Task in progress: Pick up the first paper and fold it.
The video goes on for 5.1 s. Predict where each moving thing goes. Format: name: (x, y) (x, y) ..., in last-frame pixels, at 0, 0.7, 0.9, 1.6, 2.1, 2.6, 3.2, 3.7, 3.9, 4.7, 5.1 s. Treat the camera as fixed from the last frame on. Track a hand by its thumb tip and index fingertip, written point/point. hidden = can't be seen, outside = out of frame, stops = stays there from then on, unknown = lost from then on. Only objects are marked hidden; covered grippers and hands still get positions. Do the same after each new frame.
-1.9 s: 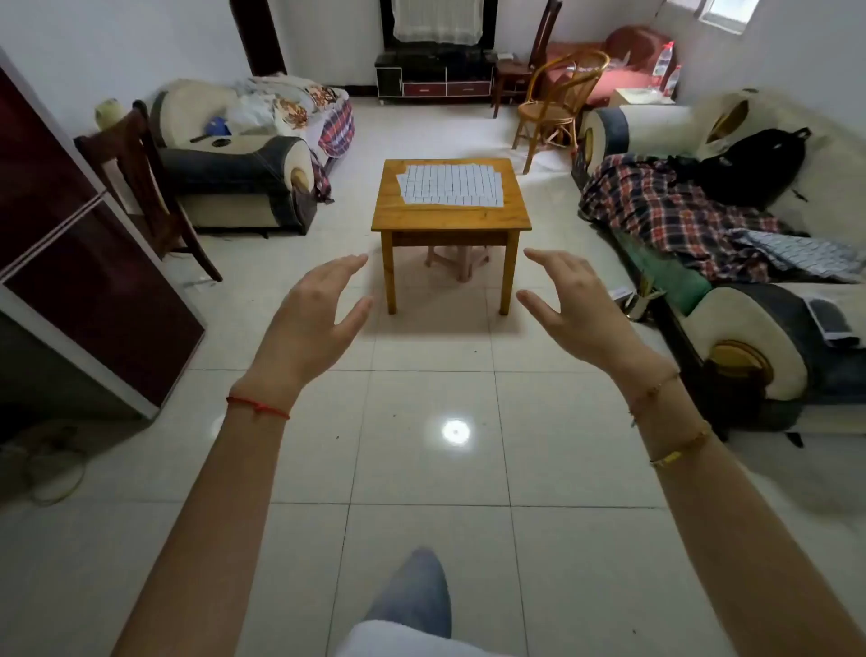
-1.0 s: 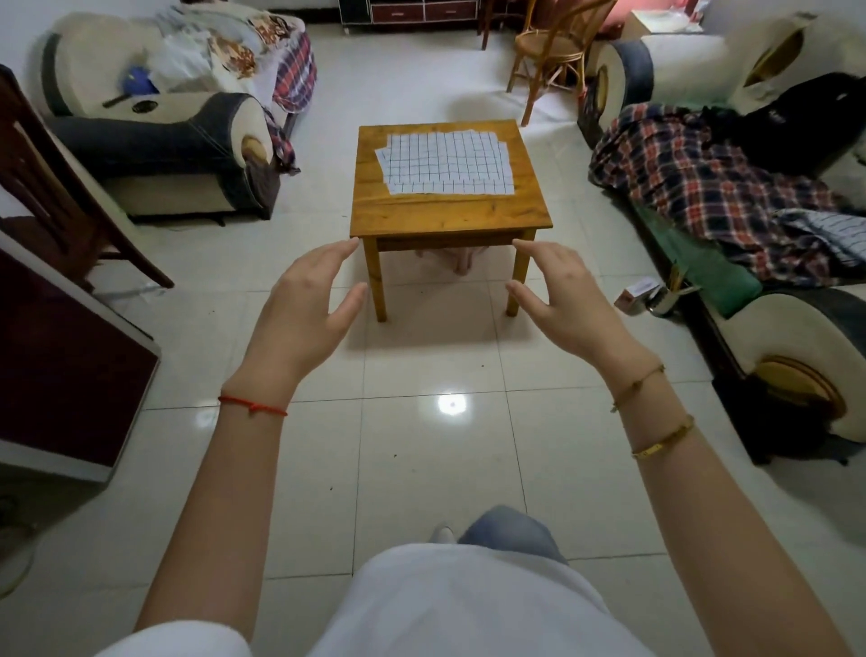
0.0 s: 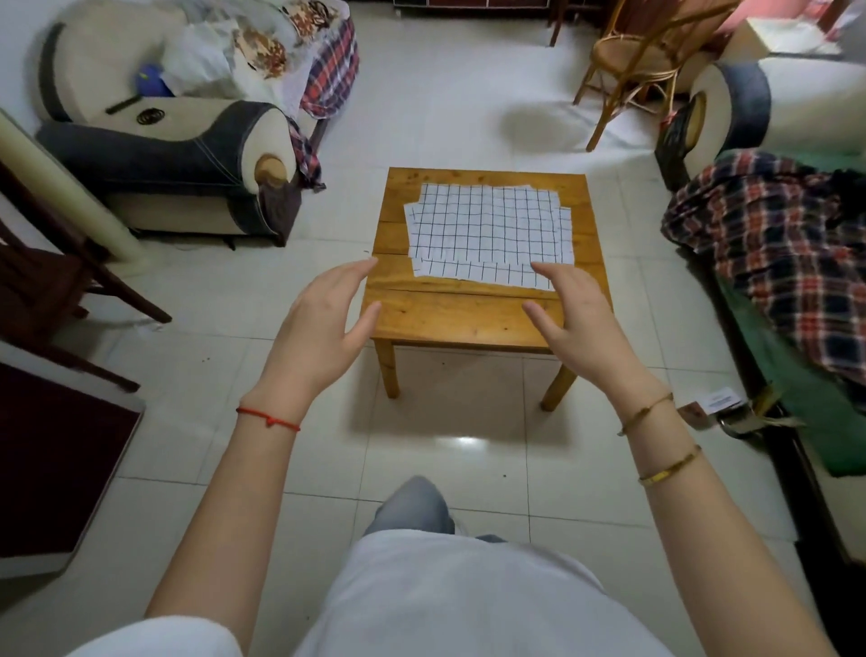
white grid-patterned sheet: (489, 226) (489, 226) (489, 226) (489, 226) (486, 225) (486, 226) (475, 212) (498, 158) (502, 137) (499, 59) (487, 58)
left hand: (376, 302)/(371, 256) (397, 183)/(399, 161) (398, 182)/(402, 166) (401, 217)/(410, 203) (404, 220)/(425, 206) (407, 226)/(425, 216) (431, 173)/(429, 172) (442, 100)/(443, 98) (440, 70)/(439, 70) outside outside
right hand: (525, 302)/(535, 262) (486, 182)/(492, 168) (477, 177)/(482, 167) (422, 233)/(426, 224) (408, 255)/(418, 244) (431, 229)/(430, 233) (486, 162)/(489, 162) (538, 91)/(538, 99) (564, 57)/(562, 68) outside outside

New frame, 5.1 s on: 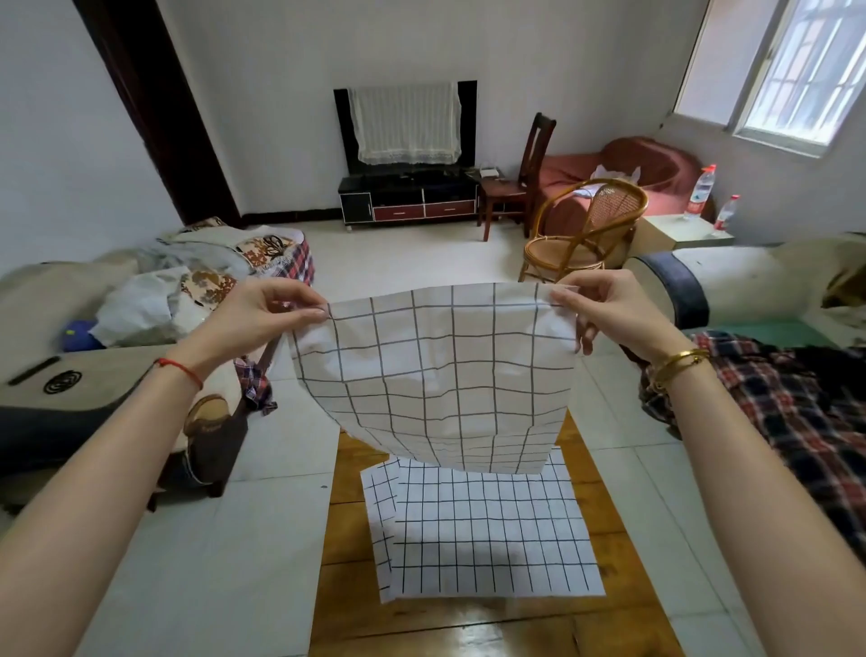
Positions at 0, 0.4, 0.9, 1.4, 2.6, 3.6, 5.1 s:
white grid-patterned sheet: (440, 377) (435, 406) (437, 493) (445, 497) (424, 525) (421, 543) (442, 548)
left hand: (323, 317)/(327, 310) (319, 334)/(325, 334) (354, 375)/(357, 372) (376, 400)/(379, 397) (360, 543)/(365, 542) (366, 499)/(367, 493) (389, 517)/(390, 493)
right hand: (552, 293)/(548, 299) (547, 311)/(541, 322) (515, 355)/(514, 363) (509, 387)/(509, 393) (489, 546)/(486, 542) (445, 500)/(443, 495) (441, 500)/(436, 490)

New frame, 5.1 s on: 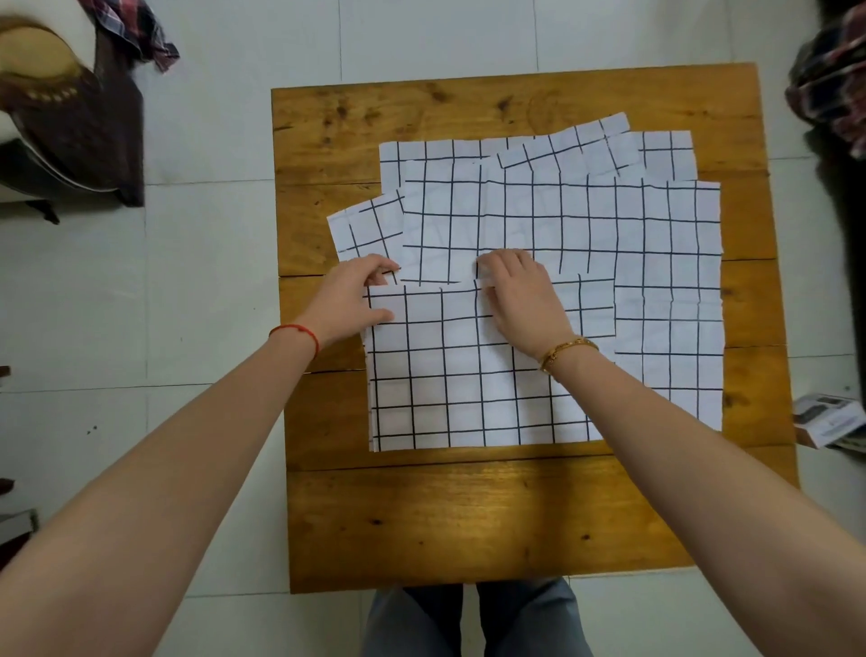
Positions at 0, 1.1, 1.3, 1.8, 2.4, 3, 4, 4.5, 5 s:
white grid-patterned sheet: (487, 363) (489, 363) (491, 364) (492, 364) (490, 364) (492, 366) (551, 385) (553, 370) (554, 365)
left hand: (397, 313)/(397, 267) (404, 341)/(392, 296) (404, 344)/(391, 295) (405, 345)/(394, 293) (394, 303)/(388, 274) (404, 314)/(384, 293) (599, 319)/(562, 269) (501, 330)/(510, 294) (496, 347)/(500, 294)
right hand: (494, 290)/(483, 268) (415, 339)/(419, 298) (439, 337)/(442, 296) (586, 311)/(611, 276) (504, 344)/(503, 295) (492, 355)/(500, 295) (628, 305)/(587, 324) (613, 316)/(610, 318) (601, 297)/(607, 301)

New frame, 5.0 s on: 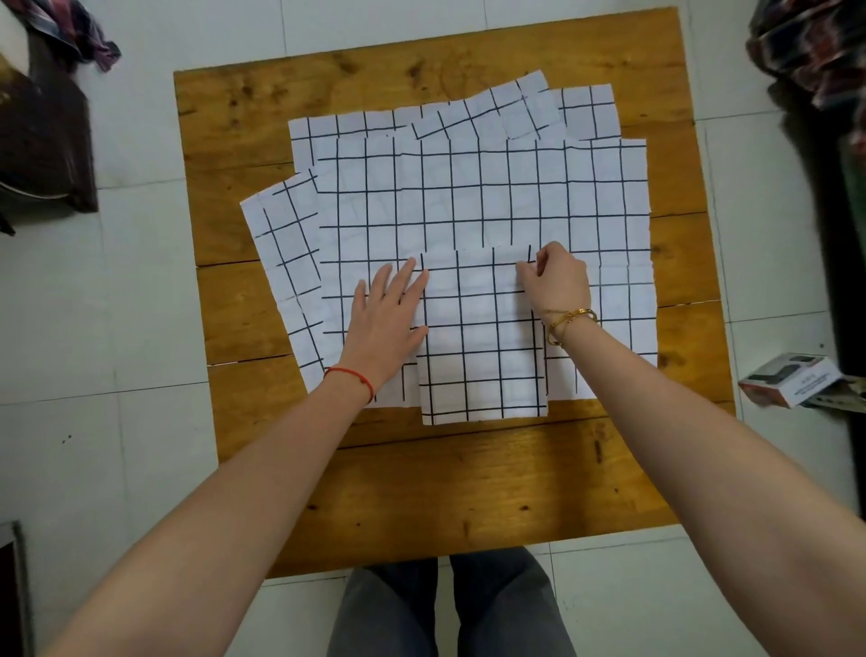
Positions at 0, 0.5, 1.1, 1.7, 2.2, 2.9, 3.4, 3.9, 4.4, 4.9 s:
white grid-patterned sheet: (482, 336) (480, 335) (477, 334) (476, 336) (473, 336) (472, 335) (472, 334) (466, 375) (474, 382) (475, 377)
left hand: (422, 322)/(421, 267) (417, 326)/(416, 271) (419, 325)/(415, 271) (418, 337)/(414, 285) (398, 431)/(413, 386) (413, 379)/(420, 343) (401, 382)/(414, 340) (397, 393)/(409, 354) (378, 375)/(396, 343) (426, 395)/(422, 345)
right hand: (526, 262)/(534, 267) (456, 293)/(446, 257) (510, 292)/(516, 251) (453, 315)/(441, 267) (453, 313)/(440, 267) (481, 272)/(475, 239) (492, 260)/(488, 251) (499, 376)/(488, 353) (479, 428)/(485, 403) (448, 391)/(443, 344)

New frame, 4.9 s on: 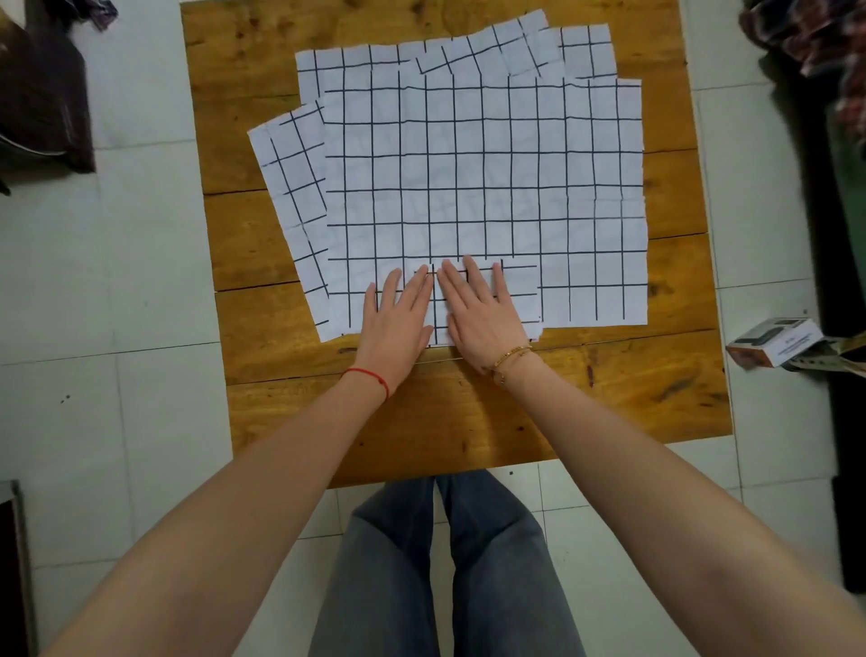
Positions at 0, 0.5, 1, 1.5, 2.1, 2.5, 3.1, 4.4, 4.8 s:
white grid-patterned sheet: (476, 302) (473, 303) (476, 300) (473, 300) (471, 302) (472, 305) (438, 303) (301, 401) (302, 411)
left hand: (428, 320)/(425, 270) (431, 326)/(426, 273) (423, 343)/(425, 300) (433, 359)/(423, 311) (427, 337)/(410, 336) (435, 335)/(419, 337) (397, 309)/(370, 301) (234, 413)/(228, 377) (232, 421)/(227, 388)
right hand: (450, 315)/(445, 271) (499, 305)/(505, 262) (456, 348)/(451, 303) (481, 379)/(485, 333) (490, 268)/(487, 257) (484, 259)/(479, 251) (468, 277)/(469, 269) (314, 408)/(315, 420) (315, 416)/(325, 420)

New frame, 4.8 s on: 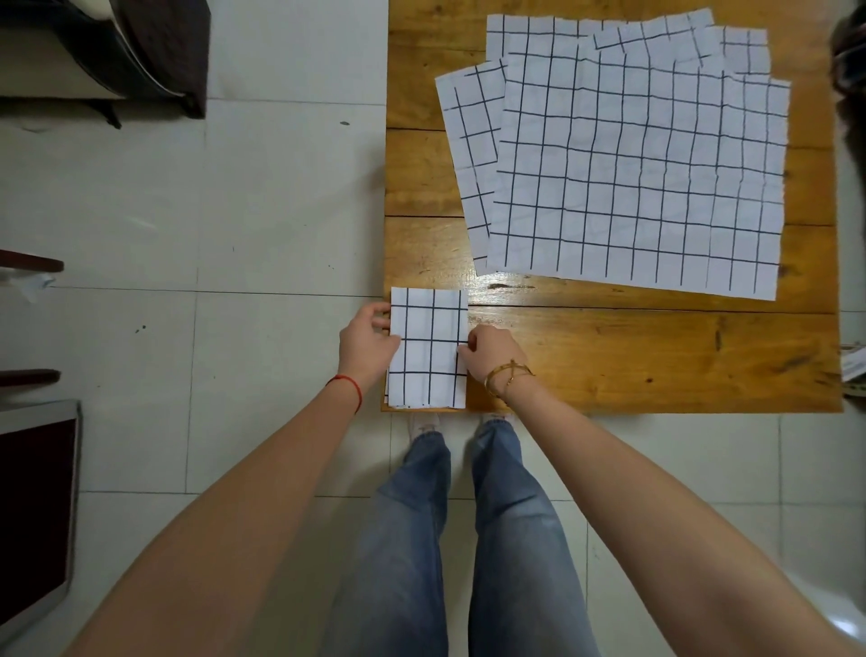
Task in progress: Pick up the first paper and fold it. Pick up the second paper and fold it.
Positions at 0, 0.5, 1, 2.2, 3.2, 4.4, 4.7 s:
white grid-patterned sheet: (428, 348) (433, 350) (458, 350) stops
white grid-patterned sheet: (640, 175) (640, 175) (640, 175) (641, 178) (715, 126) outside outside
left hand: (394, 336)/(388, 307) (405, 308)/(404, 283) (503, 257)/(513, 232) (483, 238)/(506, 221) (696, 131)/(680, 129) unknown
right hand: (466, 344)/(471, 350) (497, 323)/(506, 329) (604, 273)/(608, 275) (543, 255)/(535, 247) (731, 118)/(728, 124) unknown

